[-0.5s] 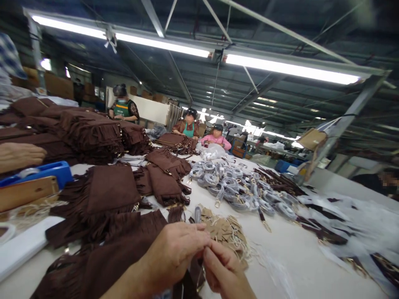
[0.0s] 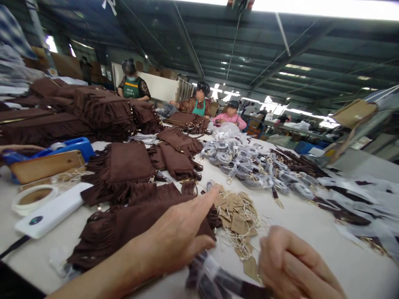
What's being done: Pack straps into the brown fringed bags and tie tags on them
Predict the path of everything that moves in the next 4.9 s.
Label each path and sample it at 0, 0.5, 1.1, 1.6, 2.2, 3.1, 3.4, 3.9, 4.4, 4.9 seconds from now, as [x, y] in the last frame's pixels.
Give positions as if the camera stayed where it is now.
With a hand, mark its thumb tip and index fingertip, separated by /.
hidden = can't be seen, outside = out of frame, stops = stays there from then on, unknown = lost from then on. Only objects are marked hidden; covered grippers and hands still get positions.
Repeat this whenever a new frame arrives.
brown fringed bag: [137, 226] [154, 233] [157, 231] [153, 233] [156, 228] [151, 222] [152, 219] [152, 220] stops
plastic-wrapped coiled strap: [221, 281] [205, 282] [194, 284] [198, 286] [195, 278] [204, 271] [204, 268] [205, 269] [205, 269] [204, 262]
left hand: [206, 239]/[219, 200] [165, 228]/[163, 239] [165, 211]/[169, 216] [177, 257]/[185, 252] [180, 220]/[194, 212] [183, 219]/[194, 209] [183, 218]/[194, 206] [182, 216]/[192, 209] [187, 214]/[197, 209] [191, 224]/[192, 230]

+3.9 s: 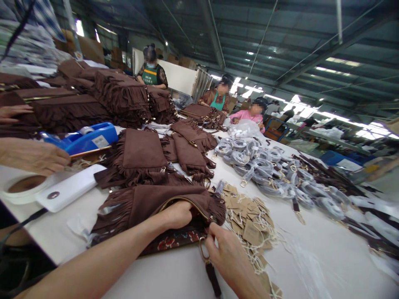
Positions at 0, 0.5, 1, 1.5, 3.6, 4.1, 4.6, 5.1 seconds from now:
brown fringed bag: [161, 214] [160, 214] [161, 219] [161, 213] [163, 219] [168, 222] [175, 220] [166, 212]
plastic-wrapped coiled strap: [211, 274] [211, 273] [214, 271] [214, 264] hidden hidden [176, 252] [168, 248]
left hand: [191, 213]/[202, 207] [197, 211]/[208, 208] [203, 225]/[202, 231] [202, 228]/[202, 232] [152, 227]/[158, 234] [146, 237]/[162, 229] [153, 233]/[169, 225] [144, 228]/[161, 220]
right hand: [213, 235]/[209, 244] [209, 227]/[205, 233] [215, 237]/[212, 228] [211, 227]/[211, 227] unknown

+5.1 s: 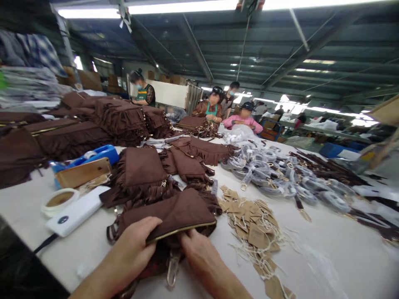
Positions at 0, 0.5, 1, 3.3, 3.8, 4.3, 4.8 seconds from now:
brown fringed bag: [167, 223] [165, 223] [163, 227] hidden hidden [138, 156] [135, 169]
left hand: [149, 242]/[164, 233] [157, 233]/[167, 230] [116, 272]/[124, 278] unknown
right hand: [185, 242]/[172, 234] [181, 230]/[173, 220] [189, 241]/[175, 227] unknown

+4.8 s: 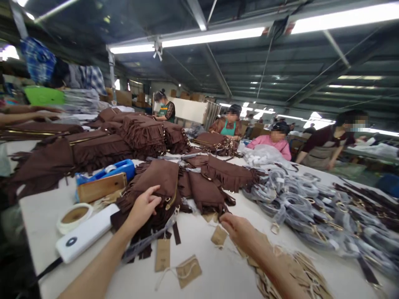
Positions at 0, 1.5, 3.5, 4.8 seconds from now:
brown fringed bag: [206, 194] [206, 194] [221, 242] [238, 214]
left hand: [161, 197]/[161, 187] [172, 219]/[174, 228] [237, 246]/[243, 241] [187, 186]/[186, 195]
right hand: [224, 222]/[219, 225] [232, 245]/[223, 239] [269, 251]/[252, 232] [328, 225]/[302, 205]

